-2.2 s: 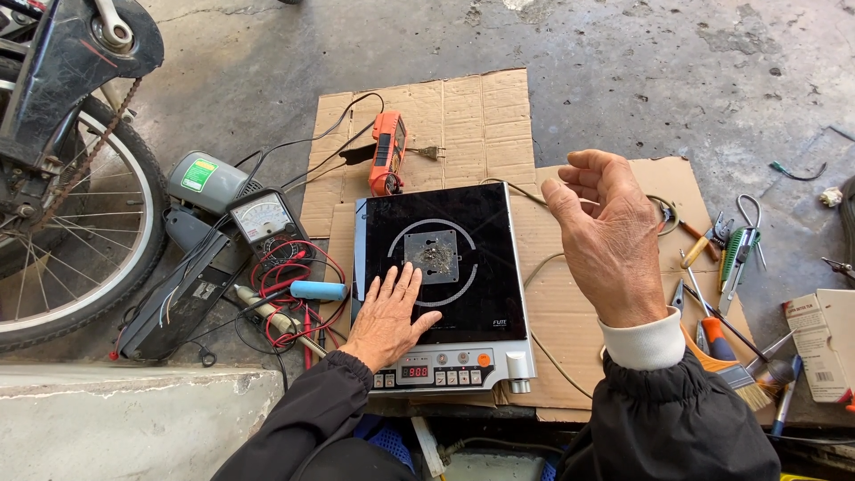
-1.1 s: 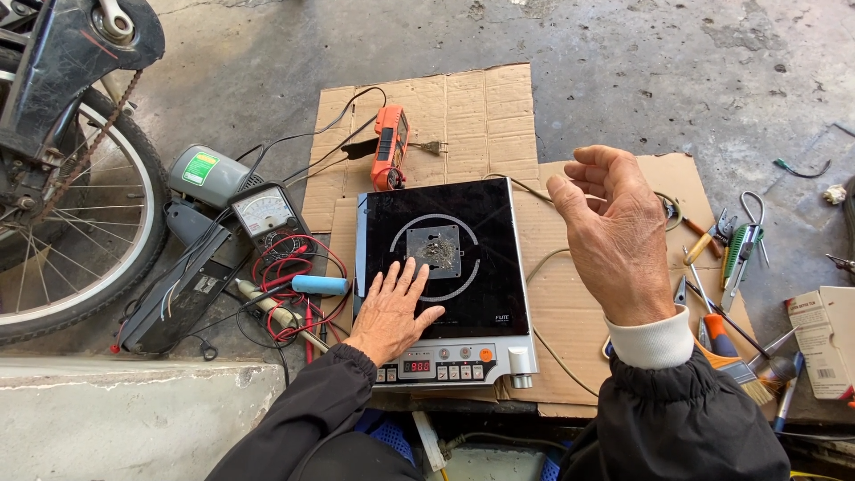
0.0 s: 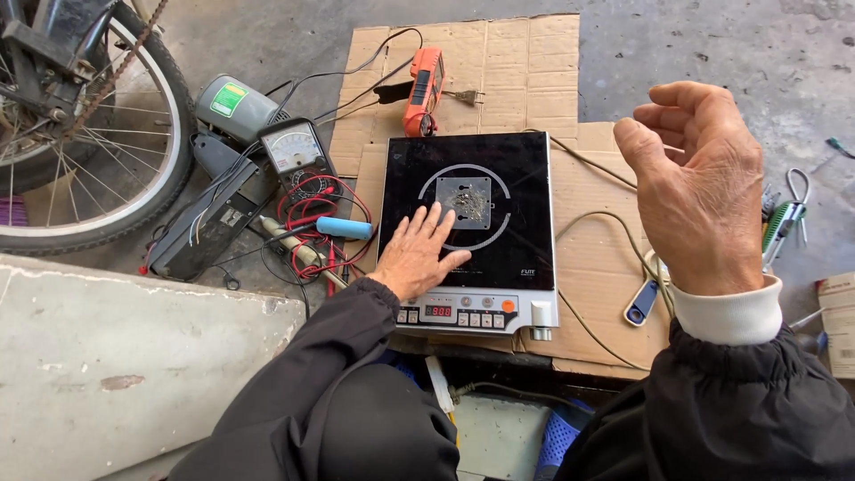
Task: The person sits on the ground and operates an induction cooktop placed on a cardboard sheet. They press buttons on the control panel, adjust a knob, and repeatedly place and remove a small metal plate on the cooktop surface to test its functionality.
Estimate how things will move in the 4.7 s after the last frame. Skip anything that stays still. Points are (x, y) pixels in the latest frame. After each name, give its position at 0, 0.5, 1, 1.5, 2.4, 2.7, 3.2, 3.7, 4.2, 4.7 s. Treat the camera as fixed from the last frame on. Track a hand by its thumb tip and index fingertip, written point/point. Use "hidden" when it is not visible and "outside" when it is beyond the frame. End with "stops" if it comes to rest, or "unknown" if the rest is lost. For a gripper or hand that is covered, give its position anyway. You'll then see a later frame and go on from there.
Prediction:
left hand: (466, 254)/(452, 211) (443, 293)/(431, 221) (373, 315)/(371, 267) (361, 318)/(361, 273) (365, 323)/(365, 276) stops
right hand: (626, 126)/(650, 99) (536, 267)/(551, 246) (468, 357)/(476, 339) (463, 365)/(468, 344) (449, 380)/(453, 354) (449, 381)/(453, 354) (448, 382)/(452, 355) (454, 373)/(458, 345) (459, 375)/(466, 358) (501, 358)/(500, 359)

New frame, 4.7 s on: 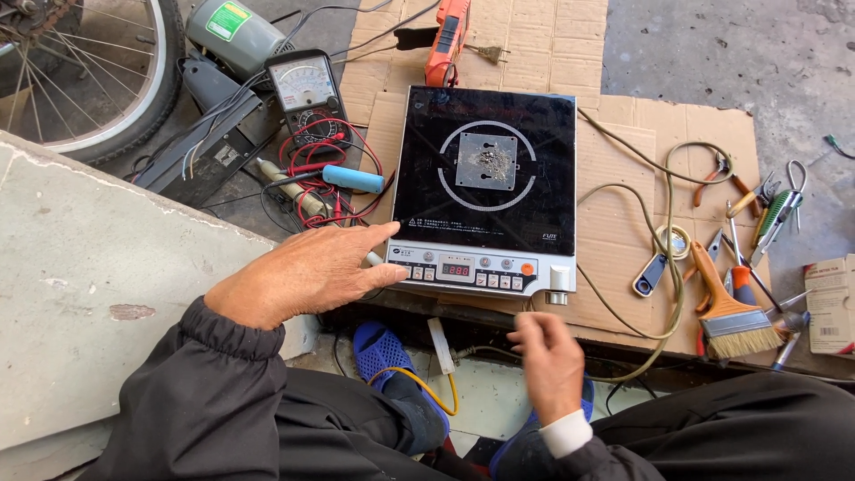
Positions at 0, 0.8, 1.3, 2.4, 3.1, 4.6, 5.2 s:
left hand: (402, 273)/(395, 228) (410, 270)/(396, 229) (407, 269)/(395, 229) (404, 268)/(395, 227) (405, 269)/(396, 228) (478, 219)/(472, 171) (477, 221)/(477, 178)
right hand: (522, 320)/(519, 321) (557, 293)/(563, 295) (555, 291)/(565, 296) (548, 294)/(568, 296) (547, 295)/(568, 296) (780, 128)/(793, 110) (770, 130)/(782, 113)

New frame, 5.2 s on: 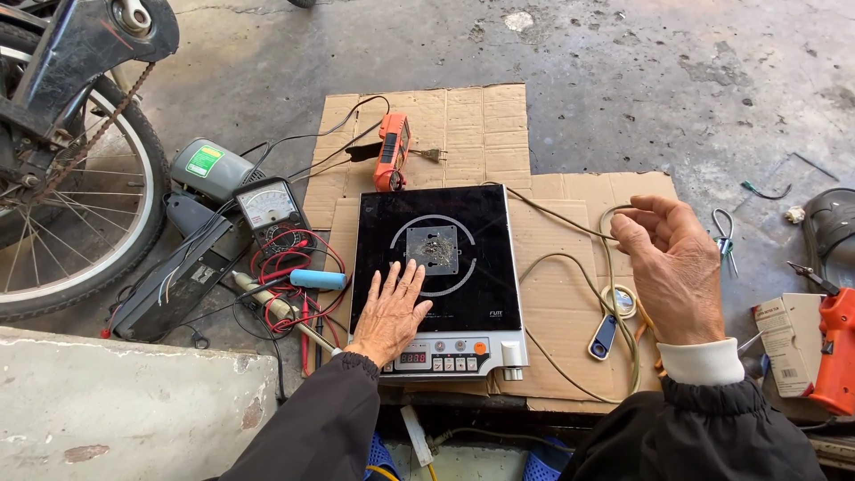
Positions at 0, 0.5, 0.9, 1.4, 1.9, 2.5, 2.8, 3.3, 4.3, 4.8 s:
left hand: (428, 306)/(422, 268) (429, 306)/(424, 268) (430, 305)/(422, 267) (430, 305)/(422, 267) (430, 305)/(422, 267) (431, 304)/(422, 266) (423, 288)/(412, 251) (418, 268)/(414, 236) (419, 268)/(413, 236) unknown
right hand: (617, 220)/(628, 203) (617, 220)/(628, 203) (616, 219)/(627, 203) (616, 220)/(626, 204) (613, 220)/(623, 205) (612, 220)/(622, 205) (610, 219)/(620, 204) (604, 218)/(614, 203) (596, 218)/(606, 202) (591, 219)/(601, 202)

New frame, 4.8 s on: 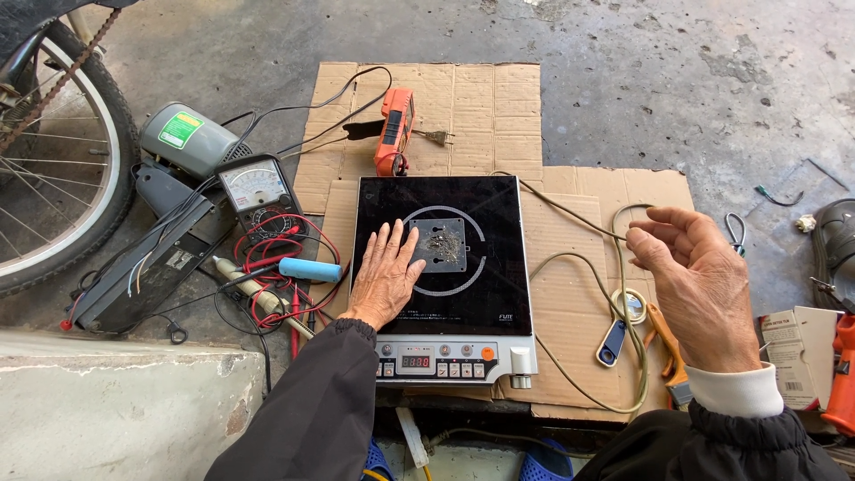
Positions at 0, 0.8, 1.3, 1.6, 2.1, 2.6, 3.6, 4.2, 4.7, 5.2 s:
right hand: (635, 233)/(643, 214) (639, 235)/(646, 213) (641, 235)/(649, 212) (643, 236)/(650, 213) (645, 236)/(652, 212) (642, 234)/(650, 211) (638, 281)/(648, 257) (482, 424)/(487, 408) (478, 415)/(479, 410) (480, 410)/(481, 407)

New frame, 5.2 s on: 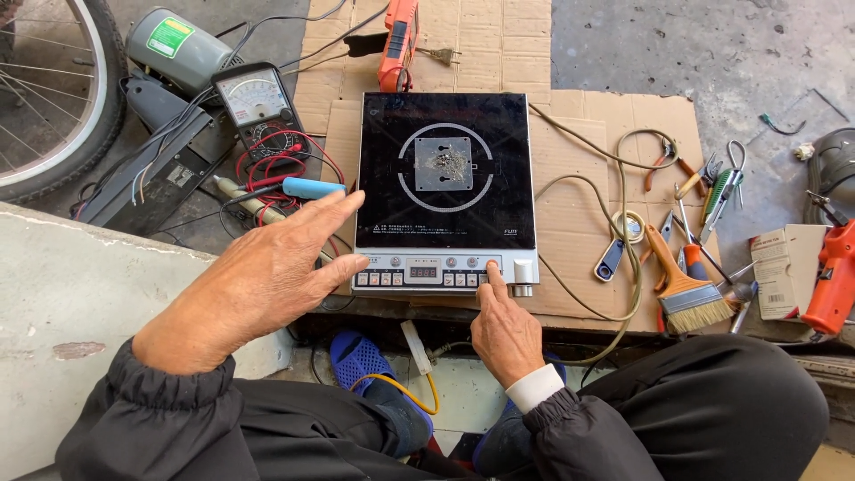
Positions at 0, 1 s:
left hand: (360, 263)/(361, 195) (478, 170)/(459, 60)
right hand: (485, 314)/(486, 311) (673, 167)/(795, 64)

